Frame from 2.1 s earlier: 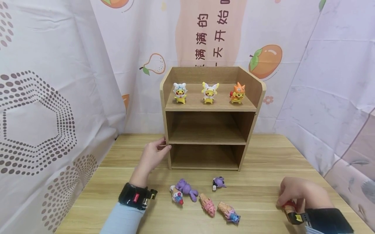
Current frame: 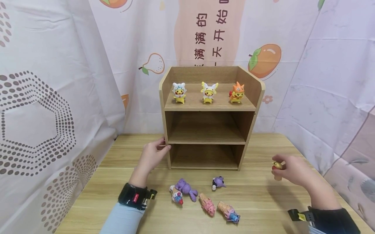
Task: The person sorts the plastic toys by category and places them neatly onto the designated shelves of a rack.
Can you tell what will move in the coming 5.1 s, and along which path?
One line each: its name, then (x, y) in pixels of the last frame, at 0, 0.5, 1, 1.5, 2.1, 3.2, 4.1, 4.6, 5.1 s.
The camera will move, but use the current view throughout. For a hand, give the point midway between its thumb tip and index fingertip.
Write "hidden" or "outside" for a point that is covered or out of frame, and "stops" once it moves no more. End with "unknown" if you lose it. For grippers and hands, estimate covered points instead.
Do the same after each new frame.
yellow and red ice-cream cone figure: (277, 169) (273, 165) (269, 161) (261, 160) (247, 158) (238, 153) (238, 138) (236, 132) (233, 131)
right hand: (277, 168) (273, 165) (268, 163) (261, 161) (247, 160) (239, 154) (240, 138) (239, 131) (234, 131)

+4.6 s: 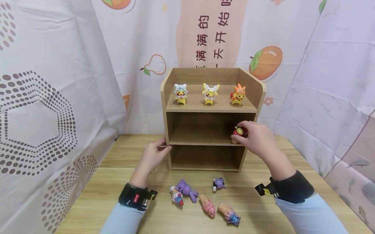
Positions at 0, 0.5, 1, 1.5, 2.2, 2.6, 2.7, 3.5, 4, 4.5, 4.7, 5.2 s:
yellow and red ice-cream cone figure: (237, 134) (234, 132) (230, 132) (230, 132) (229, 133) (228, 132) (228, 132) (230, 130) stops
right hand: (240, 133) (235, 132) (232, 131) (232, 132) (233, 130) (232, 130) (231, 130) (235, 129) stops

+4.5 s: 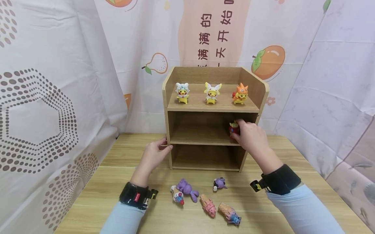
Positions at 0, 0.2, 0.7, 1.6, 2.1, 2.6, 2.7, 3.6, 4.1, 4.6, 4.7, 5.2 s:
right hand: (239, 129) (238, 129) (238, 129) (240, 135) (233, 150) (232, 169) (232, 172) (234, 198) (235, 209) (234, 215) (234, 217) (236, 218)

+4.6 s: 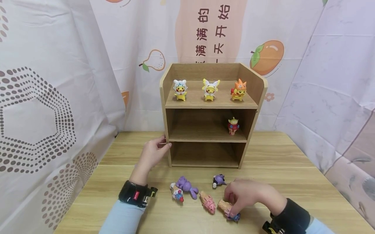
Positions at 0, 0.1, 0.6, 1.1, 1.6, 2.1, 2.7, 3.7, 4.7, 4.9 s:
blue and pink ice-cream cone figure: (229, 210) (229, 211) (228, 210) (228, 207) (227, 202) (227, 196) (228, 191) (227, 190) stops
right hand: (233, 212) (233, 213) (235, 214) (233, 213) (232, 207) (230, 202) (231, 195) (229, 192) (228, 188) (227, 187)

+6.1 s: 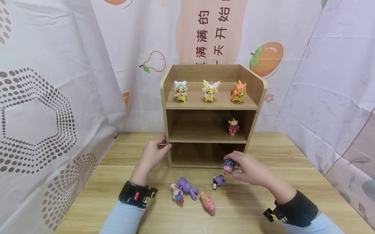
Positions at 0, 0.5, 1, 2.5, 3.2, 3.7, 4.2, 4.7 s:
blue and pink ice-cream cone figure: (229, 168) (230, 156) (230, 144) (219, 129) (217, 126) stops
right hand: (231, 167) (234, 156) (235, 143) (223, 128) (221, 125) stops

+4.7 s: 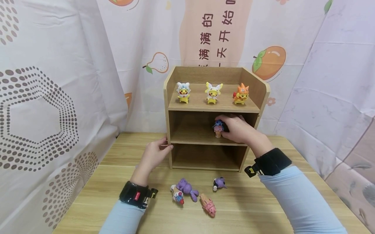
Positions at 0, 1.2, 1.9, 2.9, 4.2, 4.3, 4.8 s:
right hand: (223, 127) (224, 126) (221, 141) (218, 167) (219, 201) (219, 204) (217, 211)

